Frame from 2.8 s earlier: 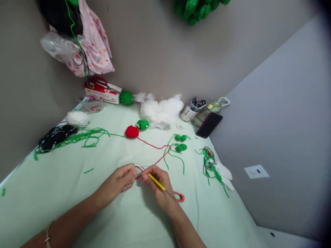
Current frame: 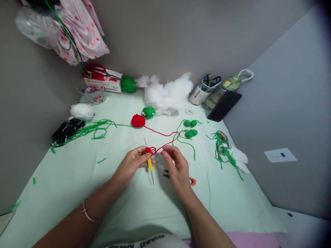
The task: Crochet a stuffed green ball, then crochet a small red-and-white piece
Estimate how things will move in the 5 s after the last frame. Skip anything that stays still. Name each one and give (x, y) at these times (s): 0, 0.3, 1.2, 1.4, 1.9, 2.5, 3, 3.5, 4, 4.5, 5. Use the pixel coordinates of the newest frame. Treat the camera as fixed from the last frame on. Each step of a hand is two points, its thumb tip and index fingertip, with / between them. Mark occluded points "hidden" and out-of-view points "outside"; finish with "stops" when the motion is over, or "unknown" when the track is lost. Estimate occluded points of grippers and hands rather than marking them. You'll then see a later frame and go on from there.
yellow-handled crochet hook: (150, 164) (150, 166) (150, 171) (151, 168) (153, 165) (150, 168) (148, 168) (145, 168) (143, 168) (137, 179) (133, 174)
small red crochet piece: (148, 150) (150, 152) (153, 153) (152, 153) (155, 160) (156, 161) (156, 157) (156, 156) (155, 157) (154, 160) (150, 155)
left hand: (154, 153)/(152, 155) (157, 156)/(153, 157) (154, 156)/(152, 157) (154, 157)/(149, 157) (155, 160)/(154, 160) (155, 159)/(155, 160) (156, 158)/(155, 160) (155, 157)/(152, 159) (155, 155)/(152, 157) (157, 157)/(154, 158) (151, 153)/(147, 154)
right hand: (165, 153)/(162, 150) (159, 157)/(155, 158) (152, 165)/(149, 166) (157, 160)/(153, 160) (159, 156)/(154, 159) (158, 157)/(157, 155) (159, 159)/(156, 158) (160, 159)/(158, 160) (158, 161)/(157, 162) (158, 160)/(157, 163) (174, 161)/(172, 158)

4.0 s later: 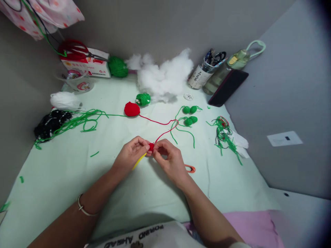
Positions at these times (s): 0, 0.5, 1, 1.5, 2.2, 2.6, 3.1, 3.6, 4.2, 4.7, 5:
yellow-handled crochet hook: (139, 161) (133, 172) (128, 167) (133, 165) (133, 166) (132, 168) (134, 171) (133, 170) (133, 170) (131, 168) (133, 183)
small red crochet piece: (151, 147) (151, 150) (146, 146) (148, 146) (148, 148) (148, 147) (151, 151) (150, 150) (151, 151) (144, 143) (151, 148)
orange thread snips: (188, 168) (188, 168) (188, 168) (171, 164) (159, 160) (169, 150) (162, 163) (163, 162) (162, 163) (187, 148) (174, 155)
left hand: (151, 145)/(148, 148) (154, 148)/(151, 149) (146, 144)/(143, 145) (148, 145)/(146, 145) (148, 147)/(146, 146) (149, 146)/(146, 146) (153, 150)/(149, 149) (151, 150)/(148, 149) (152, 150)/(148, 150) (145, 143)/(141, 142) (153, 148)/(151, 140)
right hand: (155, 152)/(154, 152) (155, 151)/(154, 154) (172, 151)/(170, 147) (181, 161)/(173, 160) (162, 152)/(156, 158) (172, 149)/(166, 149) (163, 152)/(158, 158) (165, 154)/(161, 159) (165, 153)/(160, 160) (182, 148)/(185, 137) (143, 169)/(133, 169)

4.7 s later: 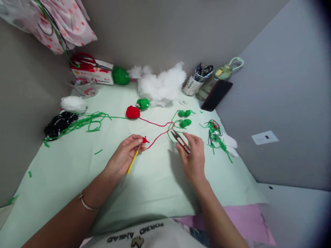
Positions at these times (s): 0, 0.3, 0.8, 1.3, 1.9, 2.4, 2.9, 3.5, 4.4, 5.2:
yellow-handled crochet hook: (132, 161) (135, 174) (184, 136) (179, 142) (178, 140) (179, 140) (204, 145) (195, 148) (185, 156) (169, 152)
small red crochet piece: (144, 140) (150, 144) (158, 145) (161, 143) (160, 140) (170, 144) (200, 167) (185, 163) (171, 176) (150, 175)
orange thread snips: (180, 141) (170, 146) stops
white yarn ball: (73, 105) (73, 105) (73, 105) (73, 105) (73, 105) (73, 105) (78, 104) (72, 70) (128, 92) (128, 92)
black and green yarn tangle: (64, 125) (64, 125) (64, 125) (64, 125) (64, 125) (64, 125) (72, 123) (85, 119) (94, 133) (94, 133)
left hand: (146, 140)/(142, 140) (152, 144)/(150, 138) (160, 144)/(159, 143) (161, 139)/(155, 133) (161, 137)/(156, 133) (162, 145)/(162, 141) (96, 111)/(90, 98) (53, 50)/(70, 46) (160, 119)/(178, 120) (141, 94)/(151, 90)
right hand: (178, 145)/(180, 135) (143, 162)/(134, 162) (174, 134)/(169, 137) (163, 141)/(162, 138) (162, 139)/(165, 137) (171, 141)/(173, 142) (202, 166)/(202, 163) (188, 162)/(188, 160) (177, 179)/(176, 170) (152, 180)/(153, 169)

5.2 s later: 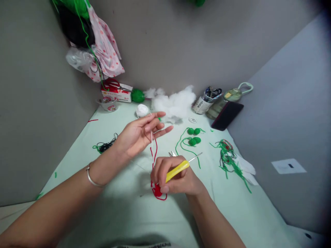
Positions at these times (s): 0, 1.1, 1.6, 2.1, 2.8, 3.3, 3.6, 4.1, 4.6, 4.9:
yellow-handled crochet hook: (177, 170) (209, 154) (205, 152) (202, 154) (197, 154) (204, 161) (195, 163) (193, 164) (188, 165) (188, 165)
small red crochet piece: (158, 190) (202, 162) (199, 158) (195, 161) (187, 160) (189, 166) (178, 166) (174, 163) (169, 162) (167, 160)
black and green yarn tangle: (107, 147) (93, 145) (87, 146) stops
left hand: (156, 116)/(164, 113) (101, 143)/(99, 137) (172, 172)/(173, 168) (143, 123)/(143, 126) (164, 143)/(166, 134) (173, 148)/(179, 164) (177, 154)/(184, 155) (166, 144)/(168, 144) (171, 156)/(169, 143) (171, 156)/(166, 142)
right hand: (160, 196)/(161, 185) (201, 157)/(203, 157) (197, 154)/(201, 154) (194, 157)/(198, 158) (187, 156)/(190, 158) (191, 162)/(193, 162) (180, 164)/(183, 164) (174, 163)/(177, 163) (173, 160)/(173, 158) (172, 159)/(170, 157)

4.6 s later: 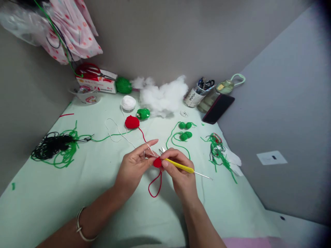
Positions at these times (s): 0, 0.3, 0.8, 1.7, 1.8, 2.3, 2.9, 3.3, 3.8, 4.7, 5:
yellow-handled crochet hook: (179, 165) (179, 166) (182, 167) (177, 188) (184, 178) (181, 157) (179, 157) (177, 155) (177, 159) (174, 180) (169, 196)
small red crochet piece: (158, 163) (155, 161) (156, 163) (158, 163) (158, 165) (161, 160) (161, 162) (163, 162) (159, 162) (154, 167) (155, 171)
left hand: (160, 155)/(158, 140) (159, 155)/(155, 139) (159, 159)/(159, 141) (161, 157)/(158, 142) (161, 158)/(158, 141) (155, 154)/(154, 139) (159, 164)/(157, 139) (155, 157)/(157, 145) (153, 152)/(152, 143) (156, 158)/(153, 140) (156, 164)/(159, 143)
right hand: (162, 161)/(162, 159) (161, 160)/(158, 158) (161, 160)/(158, 161) (162, 167)/(157, 162) (163, 163)/(158, 159) (170, 155)/(166, 152) (164, 156)/(161, 154) (166, 155)/(162, 155) (165, 158)/(160, 157) (160, 167)/(154, 159) (163, 170)/(155, 165)

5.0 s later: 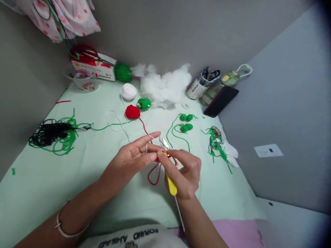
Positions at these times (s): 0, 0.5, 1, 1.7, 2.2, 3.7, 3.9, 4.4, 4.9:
yellow-handled crochet hook: (171, 182) (182, 158) (183, 154) (183, 163) (183, 156) (194, 170) (196, 167) (180, 178) (189, 155)
small red crochet piece: (158, 159) (159, 158) (158, 152) (157, 154) (157, 156) (157, 152) (157, 152) (158, 157) (169, 154)
left hand: (159, 152)/(161, 133) (161, 155)/(162, 136) (160, 151)/(157, 132) (160, 149)/(158, 133) (160, 151)/(162, 137) (159, 150)/(156, 138) (160, 151)/(158, 136) (161, 155)/(159, 136) (168, 155)/(166, 133)
right hand: (165, 158)/(159, 153) (162, 156)/(162, 152) (171, 150)/(166, 144) (163, 153)/(155, 148) (168, 150)/(162, 150) (174, 161)/(165, 159) (173, 159)/(165, 159) (163, 159)/(158, 153) (171, 152)/(171, 149)

